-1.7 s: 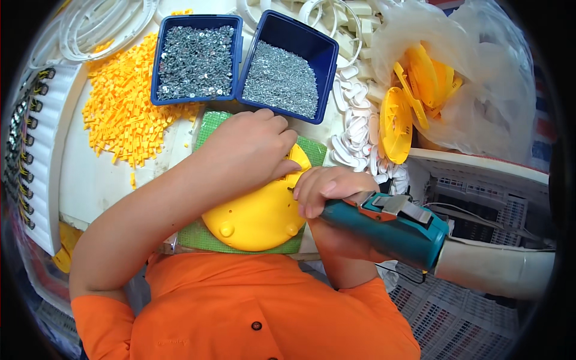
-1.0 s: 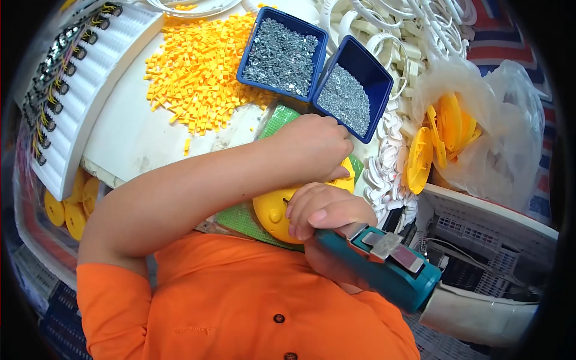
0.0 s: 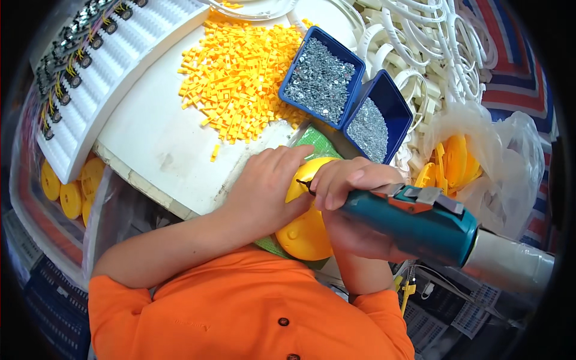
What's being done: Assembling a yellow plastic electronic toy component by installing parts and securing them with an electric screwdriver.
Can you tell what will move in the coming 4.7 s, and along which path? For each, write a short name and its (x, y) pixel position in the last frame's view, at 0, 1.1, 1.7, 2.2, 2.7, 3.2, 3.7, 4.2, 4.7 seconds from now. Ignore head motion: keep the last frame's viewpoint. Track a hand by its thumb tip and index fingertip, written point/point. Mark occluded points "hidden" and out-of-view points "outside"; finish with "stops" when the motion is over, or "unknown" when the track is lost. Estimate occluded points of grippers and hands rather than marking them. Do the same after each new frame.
teal electric screwdriver: (421, 225) (486, 188) (469, 219) (465, 262) (434, 277) (420, 313) (388, 326) (398, 330) (372, 331)
assembled round yellow toy: (311, 211) (320, 212) (316, 215) (314, 218) (311, 205) (322, 203) (316, 201) (325, 207) (326, 205)
left hand: (307, 196)/(311, 151) (335, 182)/(342, 151) (350, 210)/(352, 185) (345, 208)/(354, 187) (338, 242)/(347, 220) (311, 253)/(332, 234) (309, 248)/(330, 231) (287, 227)/(316, 220) (292, 231)/(317, 223)
right hand: (431, 254)/(355, 176) (438, 221)/(399, 151) (440, 242)/(415, 181) (443, 280)/(437, 208) (412, 286)/(396, 238) (406, 302)/(398, 267) (337, 281)/(348, 280) (366, 306)/(360, 289) (343, 297)/(330, 286)

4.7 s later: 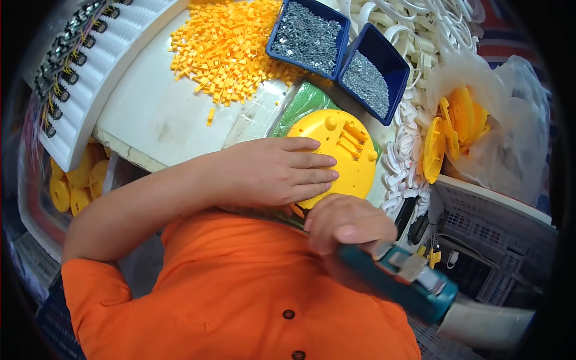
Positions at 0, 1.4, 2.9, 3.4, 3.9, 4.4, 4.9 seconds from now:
teal electric screwdriver: (405, 281) (528, 154) (519, 147) (528, 137) stops
assembled round yellow toy: (333, 162) (326, 203) hidden hidden hidden hidden hidden
left hand: (300, 193)/(326, 183) (252, 211)/(266, 164) unknown
right hand: (363, 249)/(345, 236) (472, 173)/(456, 125) (456, 159)/(446, 125) (377, 164)/(368, 144) (362, 168)/(357, 152) (361, 155)/(357, 139) (361, 161)/(348, 145)

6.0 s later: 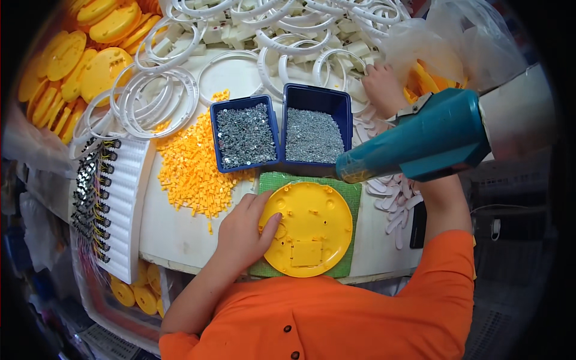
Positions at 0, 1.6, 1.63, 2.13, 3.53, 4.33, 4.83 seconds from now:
left hand: (278, 217)/(270, 194) (294, 242)/(301, 203) (296, 246)/(304, 207) (292, 243)/(305, 209) (300, 142)/(297, 137) (289, 217)/(286, 213) (294, 197)/(294, 190)
right hand: (372, 86)/(370, 83) (320, 239)/(322, 231) (318, 239)/(319, 232) (314, 235)/(312, 229) (332, 202)/(335, 199) (321, 143)/(324, 137) (337, 147)/(333, 140)

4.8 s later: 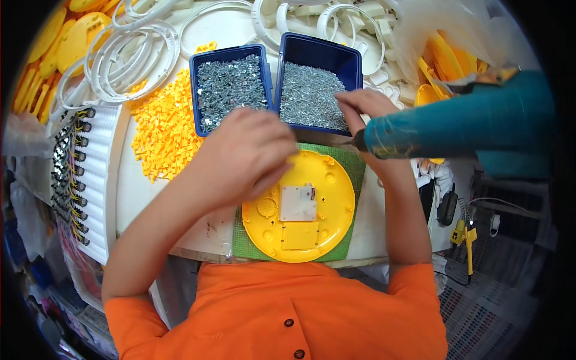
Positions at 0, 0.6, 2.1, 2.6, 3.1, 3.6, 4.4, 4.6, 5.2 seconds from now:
teal electric screwdriver: (468, 126) (468, 126) (465, 118) (462, 127) (455, 198) (406, 269) (434, 199) (426, 199) (420, 216)
left hand: (288, 166)/(288, 158) (307, 107)/(306, 98) (271, 225)/(278, 215) (269, 224)/(272, 216) (294, 232)/(310, 190) (314, 222)/(323, 175) (276, 233)/(285, 208) (275, 232)/(286, 208) (278, 260)/(281, 230)
right hand: (343, 109)/(340, 100) (318, 222)/(317, 217) (519, 216)/(444, 92) (517, 225)/(428, 96) (478, 223)/(399, 161) (403, 269)/(338, 232) (451, 221)/(364, 149) (431, 216)/(352, 171) (412, 217)/(339, 162)

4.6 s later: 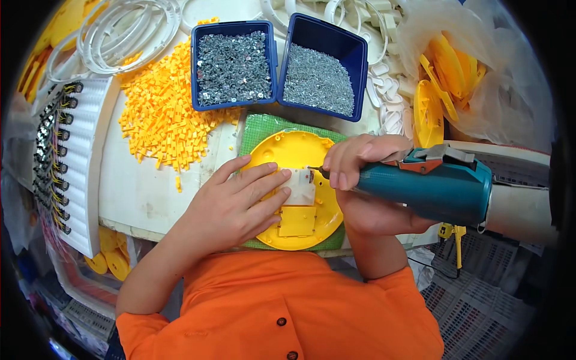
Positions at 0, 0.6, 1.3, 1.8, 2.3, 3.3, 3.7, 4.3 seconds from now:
teal electric screwdriver: (432, 184) (432, 199) (415, 255) (402, 249) (477, 134) stops
small black speaker with wired circuit board: hidden hidden hidden hidden hidden (62, 183) (150, 239) (267, 194)
left hand: (271, 218)/(284, 192) (273, 248)/(277, 216) (267, 240)/(271, 225) (270, 238)/(259, 229) (68, 171)/(63, 163) (49, 177)/(48, 178) (144, 244)/(134, 240) (248, 209)/(254, 193)
right hand: (440, 199)/(367, 150) (428, 197)/(359, 139) (369, 234)/(340, 218) (401, 265)/(344, 200) (461, 169)/(441, 109) (440, 178)/(444, 151) (284, 243)/(261, 225) (282, 200)/(279, 186)

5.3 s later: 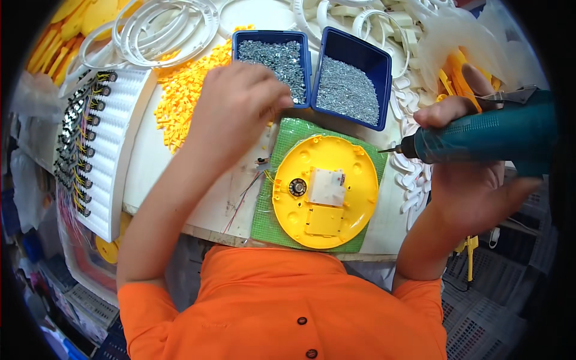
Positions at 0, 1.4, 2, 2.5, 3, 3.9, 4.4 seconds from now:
teal electric screwdriver: (491, 135) (460, 200) (427, 176) (422, 183) (442, 211) (426, 230) (418, 229)
left hand: (286, 106)/(278, 103) (268, 76)/(265, 69) (289, 197)/(286, 190) (293, 213)/(292, 208) (295, 208)/(295, 202) (295, 230)/(300, 191) (291, 236)/(298, 189)
right hand: (538, 196)/(468, 76) (483, 220)/(405, 144) (455, 219)/(367, 133) (441, 220)/(353, 149) (420, 211)/(361, 164) (381, 206)/(361, 192) (430, 247)/(353, 190)

